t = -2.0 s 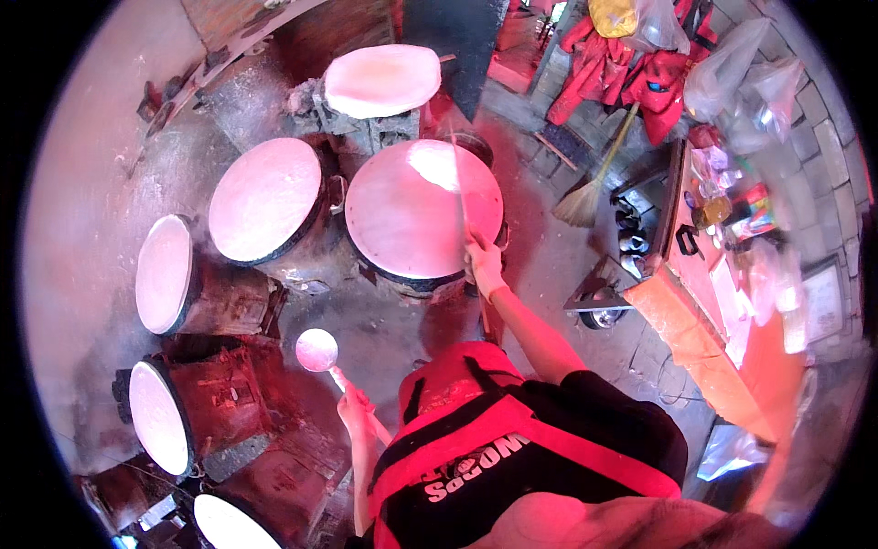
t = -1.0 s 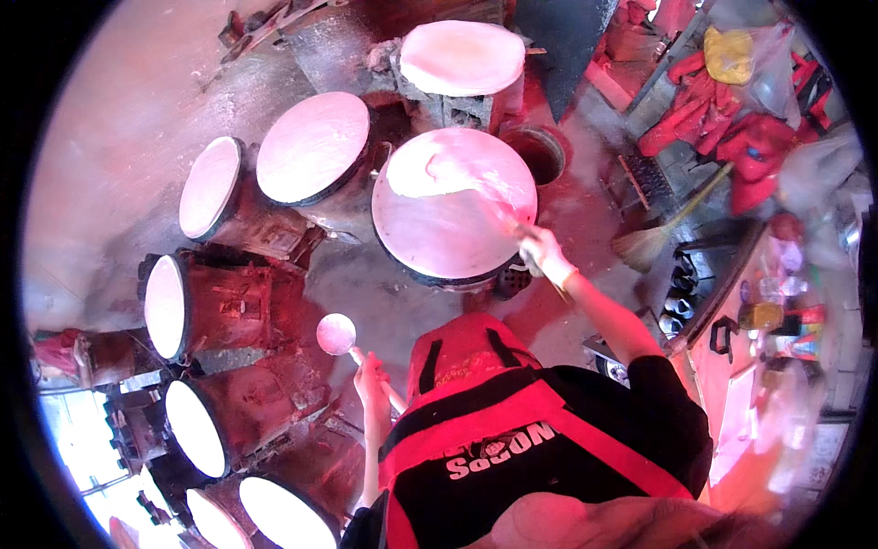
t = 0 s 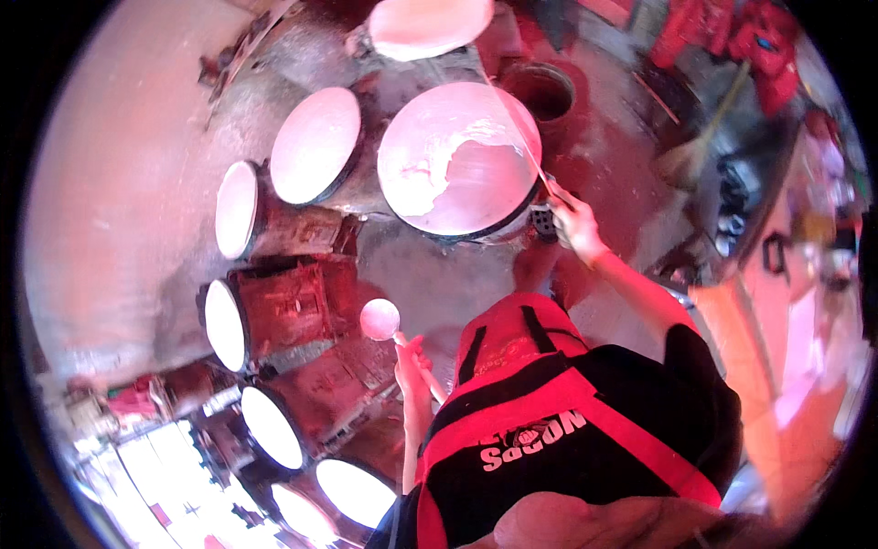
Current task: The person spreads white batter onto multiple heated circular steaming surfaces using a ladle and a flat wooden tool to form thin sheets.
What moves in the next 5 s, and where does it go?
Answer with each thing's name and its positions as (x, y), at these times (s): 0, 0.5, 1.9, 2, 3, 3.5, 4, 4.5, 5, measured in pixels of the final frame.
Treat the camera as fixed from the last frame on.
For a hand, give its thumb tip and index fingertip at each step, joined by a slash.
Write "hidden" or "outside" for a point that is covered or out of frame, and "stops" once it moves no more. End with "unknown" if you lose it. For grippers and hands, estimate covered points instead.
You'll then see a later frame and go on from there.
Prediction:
metal ladle with white handle: (401, 342) (371, 356) (396, 346) (399, 344) (429, 309) (425, 283) (438, 220) (387, 302) (411, 339)
long flat wooden spreader: (535, 165) (480, 235) (473, 235) (487, 229) (540, 182) (490, 211) (468, 235) (479, 239) (537, 181)
left hand: (396, 342)/(418, 338) (380, 365)/(393, 362) (405, 358)/(421, 354) (407, 355)/(424, 352) (439, 330)/(445, 327) (431, 293)/(437, 293) (449, 226)/(454, 229) (392, 308)/(394, 311) (410, 350)/(418, 344)
right hand: (552, 209)/(545, 196) (481, 280)/(474, 267) (497, 259)/(489, 250) (511, 257)/(502, 246) (537, 223)/(538, 208) (522, 255)/(514, 239) (489, 274)/(482, 259) (513, 280)/(507, 258) (553, 210)/(547, 191)

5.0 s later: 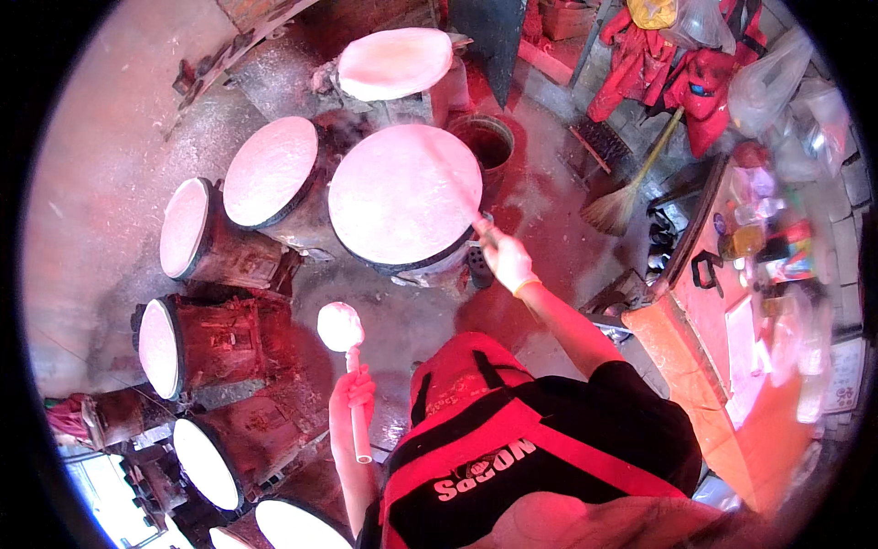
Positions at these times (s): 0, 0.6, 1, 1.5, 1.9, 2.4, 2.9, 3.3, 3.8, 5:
metal ladle with white handle: (353, 362) (330, 375) (283, 349) (216, 350) (172, 332) (155, 307) (145, 262) (148, 246) (145, 205) (155, 252)
long flat wooden spreader: (473, 217) (494, 208) (505, 181) (271, 194) (167, 287) (165, 122) (401, 1) (467, 92) (203, 138) (198, 222)
thin round white sheet: (184, 228) (184, 228) (184, 228) (184, 228) (185, 234) (182, 166) (359, 15) (420, 75) (385, 63) (385, 63)
left hand: (352, 374)/(359, 368) (331, 389)/(340, 380) (285, 362)/(293, 356) (219, 356)/(226, 351) (174, 336)/(179, 331) (156, 308)/(160, 305) (146, 264)/(145, 258) (148, 244)/(150, 240) (144, 218)/(143, 221) (156, 259)/(162, 261)
right hand: (488, 244)/(483, 226) (478, 235)/(480, 227) (487, 232)/(489, 226) (280, 213)/(279, 211) (182, 281)/(183, 269) (166, 131)/(173, 129) (387, 8)/(391, 14) (452, 91)/(456, 98) (247, 138)/(233, 127) (198, 234)/(200, 229)

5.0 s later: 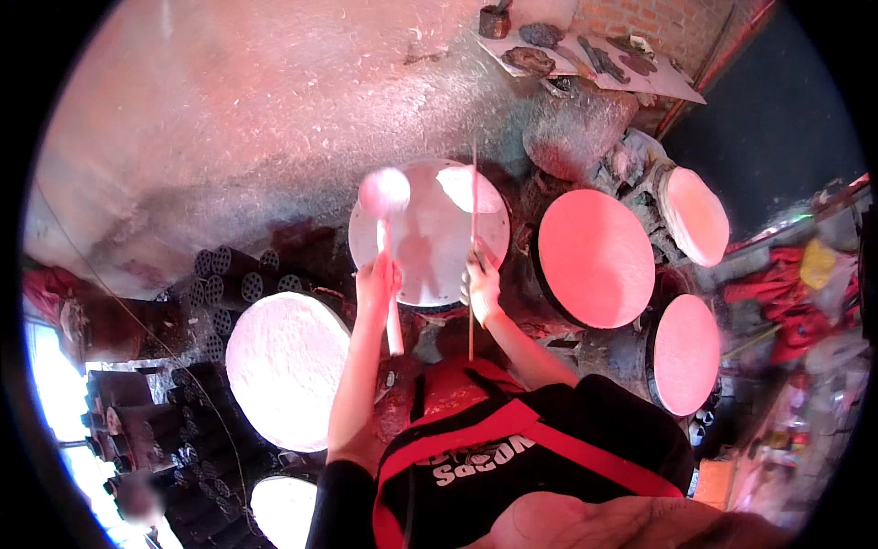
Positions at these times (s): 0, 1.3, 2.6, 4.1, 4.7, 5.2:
metal ladle with white handle: (384, 240) (381, 383) (411, 388) (418, 446) (459, 389) (455, 388)
long flat wooden spreader: (473, 240) (448, 239) (479, 273) (494, 296) (501, 246) (471, 272)
left hand: (384, 254)/(396, 266) (391, 388)/(405, 379) (417, 400)/(434, 395) (436, 454)/(449, 445) (471, 405)/(473, 390) (468, 400)/(470, 395)
right hand: (470, 259)/(469, 250) (475, 257)/(462, 245) (526, 283)/(510, 278) (507, 315)/(500, 303) (501, 250)/(494, 242) (479, 288)/(471, 283)

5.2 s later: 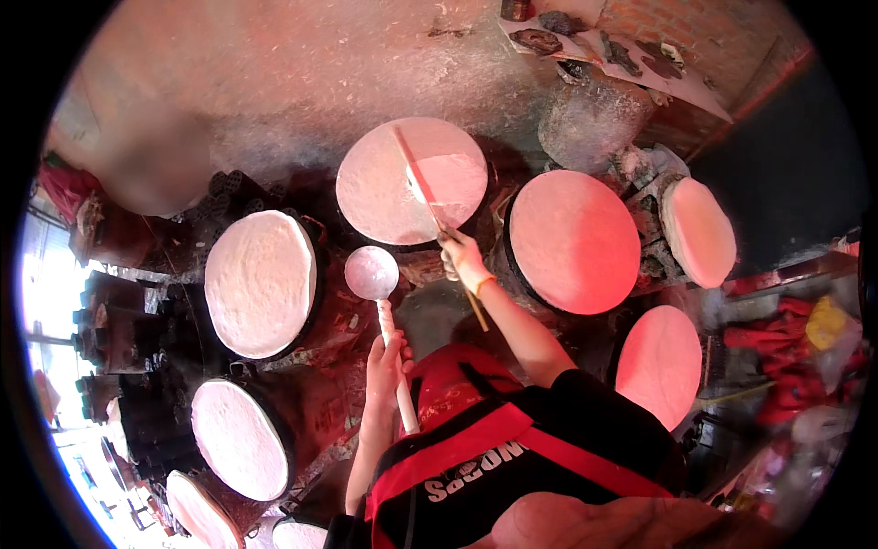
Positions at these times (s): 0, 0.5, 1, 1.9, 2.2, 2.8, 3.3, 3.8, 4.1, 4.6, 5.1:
metal ladle with white handle: (386, 318) (397, 311) (408, 240) (306, 428) (294, 486) (337, 539) outside outside outside outside outside
long flat wooden spreader: (439, 222) (476, 205) (453, 252) (323, 301) (248, 363) (140, 368) (138, 490) (185, 468) (206, 486) outside outside
thin round white sheet: (261, 283) (261, 283) (261, 283) (261, 283) (256, 280) (186, 362) (175, 536) (205, 513) stops
left hand: (393, 334)/(399, 332) (403, 327)/(407, 328) (420, 243)/(420, 246) (315, 431)/(317, 427) (302, 488)/(302, 481) (345, 541)/(339, 532) outside outside outside outside outside
right hand: (443, 239)/(438, 233) (478, 220)/(473, 219) (463, 282)/(459, 274) (322, 314)/(328, 306) (268, 350)/(266, 334) (156, 382)/(159, 383) (138, 499)/(141, 500) (206, 479)/(207, 473) (213, 491)/(218, 493) outside outside

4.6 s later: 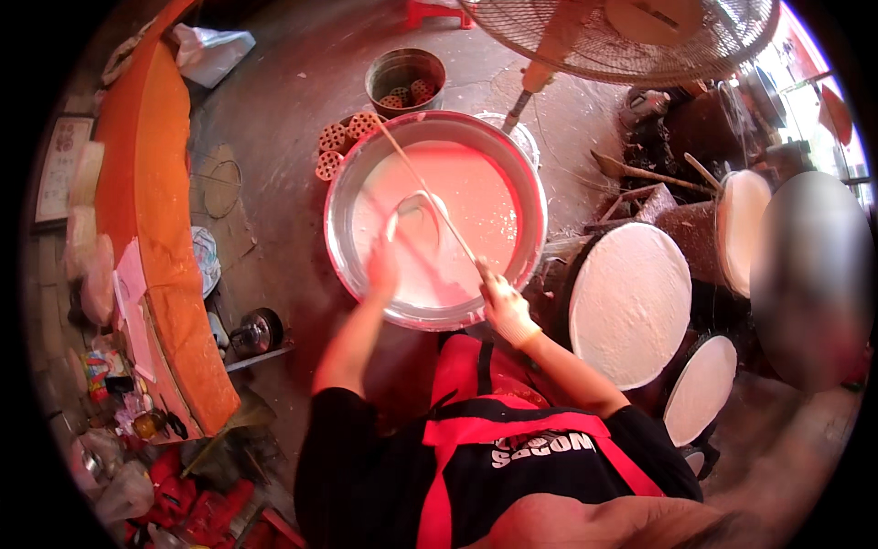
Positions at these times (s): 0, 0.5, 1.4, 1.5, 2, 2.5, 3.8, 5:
metal ladle with white handle: (392, 231) (445, 225) (340, 255) (366, 273) (621, 479) (683, 532) (666, 489) (628, 486)
long flat wooden spreader: (453, 231) (486, 263) (561, 336) (593, 385) (623, 505) (677, 539) (659, 499) (654, 510)
left hand: (390, 249)/(383, 232) (450, 229)/(456, 226) (337, 267)/(345, 273) (364, 285)/(371, 293) (611, 482)/(605, 485) (683, 529)/(689, 525) (649, 501)/(646, 500) (621, 495)/(615, 494)
right hand: (486, 291)/(484, 260) (515, 329)/(518, 298) (554, 402)/(576, 382) (569, 434)/(595, 418) (588, 518)/(602, 511) outside (656, 498)/(657, 496) (640, 523)/(634, 519)

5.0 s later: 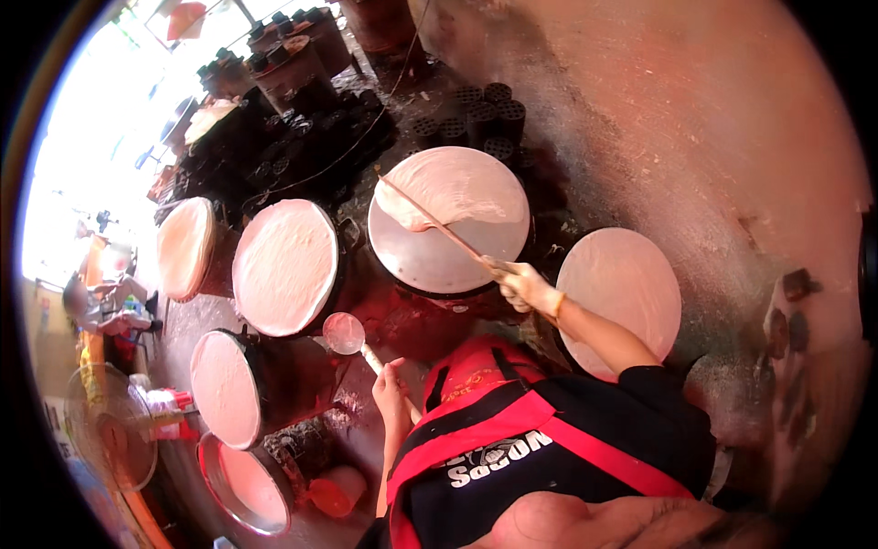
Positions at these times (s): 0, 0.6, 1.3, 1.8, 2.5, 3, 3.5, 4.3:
metal ladle with white handle: (370, 358) (373, 374) (377, 382) (360, 362) (309, 425) (339, 411) (373, 382) (415, 349)
long flat wooden spreader: (466, 247) (490, 227) (503, 264) (524, 321) (396, 287) (420, 306) (475, 301) (515, 271)
left hand: (388, 363)/(402, 361) (390, 379)/(405, 374) (397, 389)/(408, 388) (368, 379)/(386, 384) (322, 438)/(337, 435) (355, 426)/(367, 422) (380, 401)/(402, 397) (422, 366)/(421, 369)
right hand: (497, 266)/(493, 276) (527, 240)/(513, 237) (547, 273)/(535, 275) (552, 356)/(542, 343) (391, 296)/(393, 292) (426, 316)/(426, 305) (494, 327)/(486, 315) (516, 286)/(515, 276)

